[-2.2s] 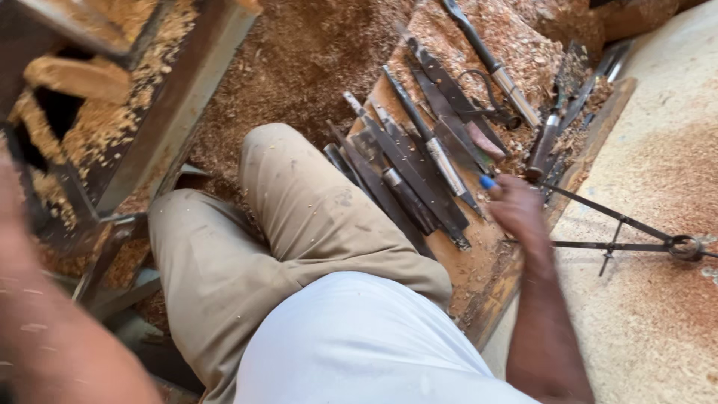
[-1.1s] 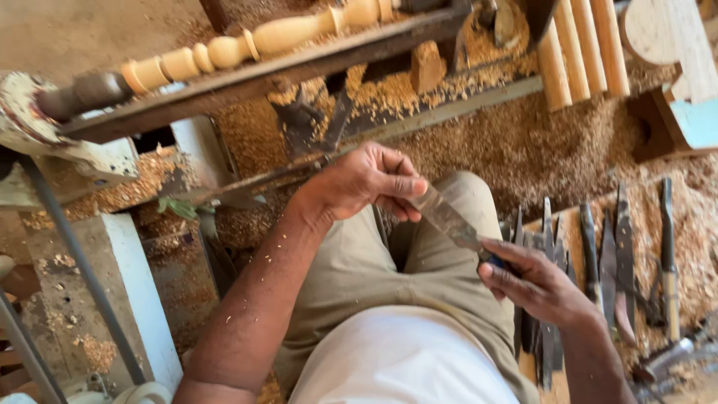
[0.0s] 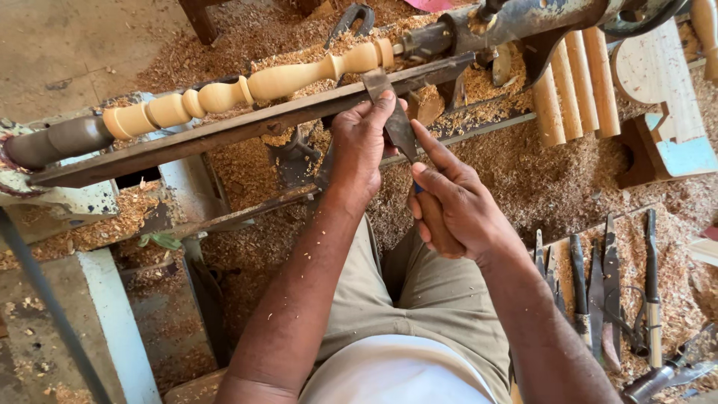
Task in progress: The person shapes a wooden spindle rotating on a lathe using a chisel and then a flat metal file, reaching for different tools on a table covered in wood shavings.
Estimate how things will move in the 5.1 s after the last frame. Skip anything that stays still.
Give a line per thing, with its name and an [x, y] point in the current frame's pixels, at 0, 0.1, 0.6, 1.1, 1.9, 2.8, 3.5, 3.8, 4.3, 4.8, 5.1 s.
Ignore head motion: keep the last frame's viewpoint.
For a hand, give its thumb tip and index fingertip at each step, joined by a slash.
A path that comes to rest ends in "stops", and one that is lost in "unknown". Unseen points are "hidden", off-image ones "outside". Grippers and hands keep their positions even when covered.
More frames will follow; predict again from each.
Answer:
flat chisel with wooden handle and blue collar: [412, 164] [412, 164] [411, 163] [401, 169] [391, 172] [389, 172] [382, 173] [383, 174] [390, 174] [408, 170] [403, 170]
right hand: [418, 168]/[415, 123] [418, 168]/[414, 123] [417, 166]/[411, 123] [402, 174]/[409, 127] [387, 174]/[402, 130] [381, 175]/[399, 131] [373, 175]/[393, 130] [374, 176]/[396, 132] [382, 176]/[400, 132] [411, 174]/[412, 129] [405, 176]/[410, 129]

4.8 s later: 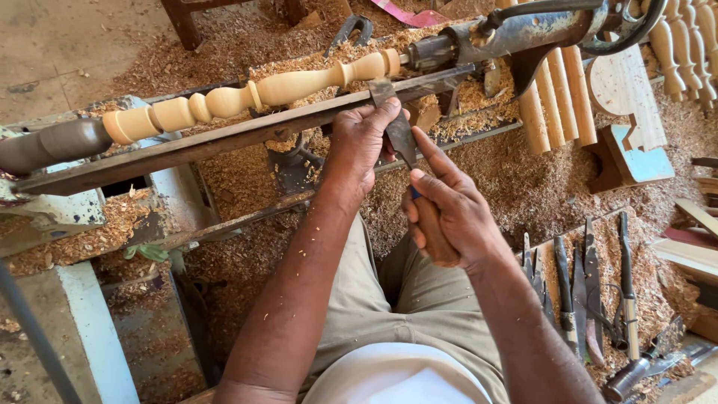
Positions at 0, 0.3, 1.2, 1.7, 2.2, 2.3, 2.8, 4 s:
flat chisel with wooden handle and blue collar: [411, 171] [405, 171] [389, 179] [356, 184] [365, 181] [365, 181] [372, 181] [361, 186]
left hand: [395, 102]/[403, 115] [393, 104]/[400, 118] [387, 113]/[394, 126] [334, 113]/[346, 128] [339, 113]/[351, 128] [340, 113]/[351, 128] [345, 109]/[355, 124] [335, 113]/[348, 129]
right hand: [419, 174]/[416, 131] [413, 176]/[413, 131] [389, 188]/[403, 144] [356, 192]/[357, 144] [365, 187]/[363, 139] [365, 188]/[363, 139] [369, 184]/[368, 137] [358, 190]/[359, 142]

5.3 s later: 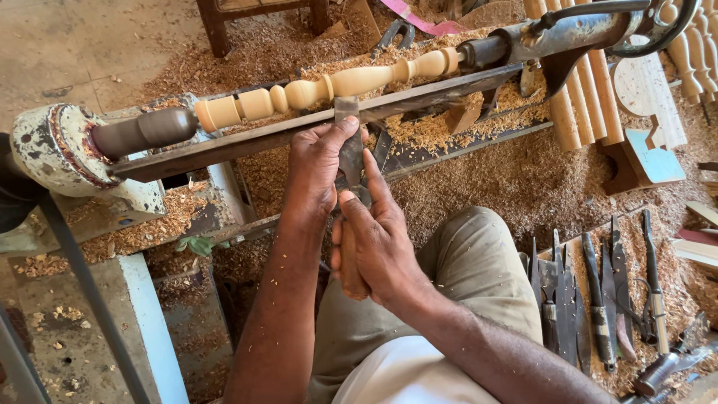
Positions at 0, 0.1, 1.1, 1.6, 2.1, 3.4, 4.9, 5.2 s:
flat chisel with wooden handle and blue collar: [352, 193] [348, 194] [347, 192] [346, 192] [333, 190] [350, 190] [378, 187] [383, 187]
left hand: [351, 121]/[358, 133] [352, 122]/[359, 135] [363, 127]/[361, 152] [357, 121]/[359, 146] [349, 126]/[346, 149] [352, 124]/[353, 145] [364, 121]/[362, 147] [367, 121]/[366, 146]
right hand: [347, 199]/[370, 156] [344, 200]/[369, 155] [336, 194]/[369, 151] [341, 196]/[366, 147] [322, 195]/[357, 149] [344, 198]/[363, 146] [379, 193]/[380, 144] [387, 192]/[385, 145]

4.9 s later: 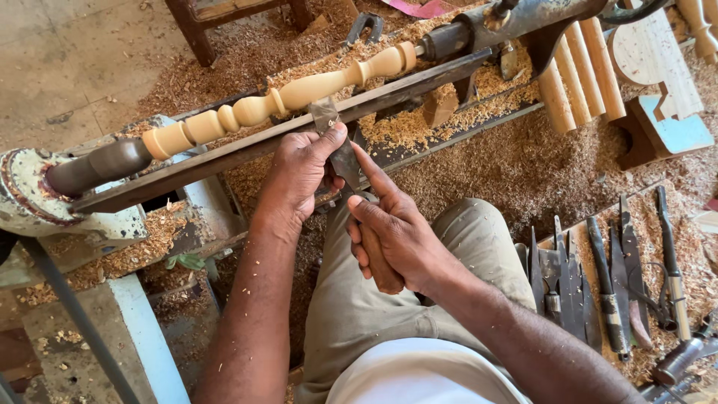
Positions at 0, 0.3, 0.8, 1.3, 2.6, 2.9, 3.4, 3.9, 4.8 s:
flat chisel with wooden handle and blue collar: [358, 192] [364, 190] [384, 145] [353, 196] [369, 112] [367, 111] [367, 142] [354, 171] [329, 203]
left hand: [338, 124]/[341, 150] [342, 123]/[345, 149] [319, 118]/[337, 141] [316, 126]/[327, 149] [297, 114]/[317, 139] [298, 113]/[318, 138] [299, 120]/[314, 141] [299, 129]/[310, 145] [294, 135]/[301, 153]
right hand: [352, 201]/[354, 147] [362, 198]/[361, 147] [394, 163]/[368, 123] [359, 207]/[355, 154] [379, 131]/[348, 105] [378, 129]/[345, 104] [378, 153]/[353, 123] [367, 190]/[354, 143] [325, 234]/[332, 171]

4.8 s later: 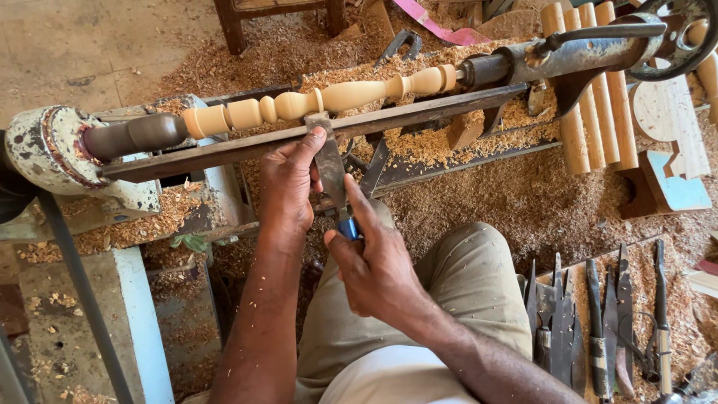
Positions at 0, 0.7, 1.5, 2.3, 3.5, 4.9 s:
flat chisel with wooden handle and blue collar: [341, 209] [393, 182] [434, 202] [336, 189] [328, 188] [283, 216]
left hand: [318, 136]/[322, 154] [333, 130]/[337, 150] [303, 82]/[298, 86] [286, 132]/[302, 150] [284, 124]/[301, 143] [273, 133]/[290, 152]
right hand: [332, 239]/[350, 179] [398, 210]/[378, 153] [447, 232]/[427, 182] [332, 204]/[327, 158] [321, 196]/[316, 151] [259, 223]/[287, 173]

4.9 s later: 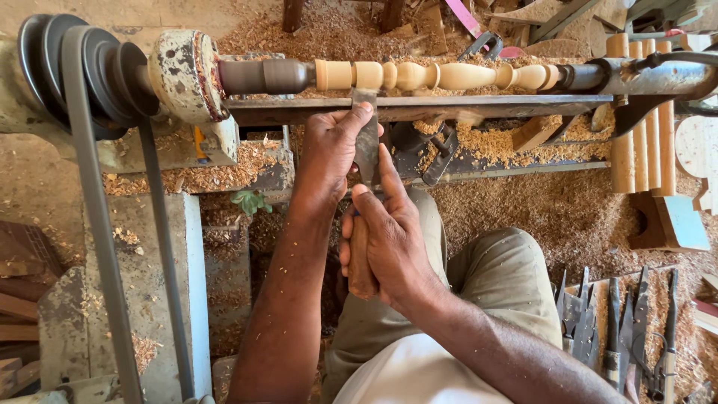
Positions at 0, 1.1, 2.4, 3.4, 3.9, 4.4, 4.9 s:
flat chisel with wooden handle and blue collar: [365, 190] [367, 190] [444, 157] [335, 184] [292, 169] [339, 189] [387, 184]
left hand: [367, 107]/[374, 129] [370, 107]/[378, 130] [391, 105]/[401, 131] [375, 113]/[369, 146] [353, 118]/[333, 158] [373, 120]/[365, 159] [390, 109]/[394, 149]
right hand: [360, 191]/[380, 148] [364, 190]/[382, 147] [455, 163]/[424, 126] [334, 180]/[312, 186] [287, 162]/[272, 150] [341, 185]/[321, 197] [389, 182]/[379, 202]

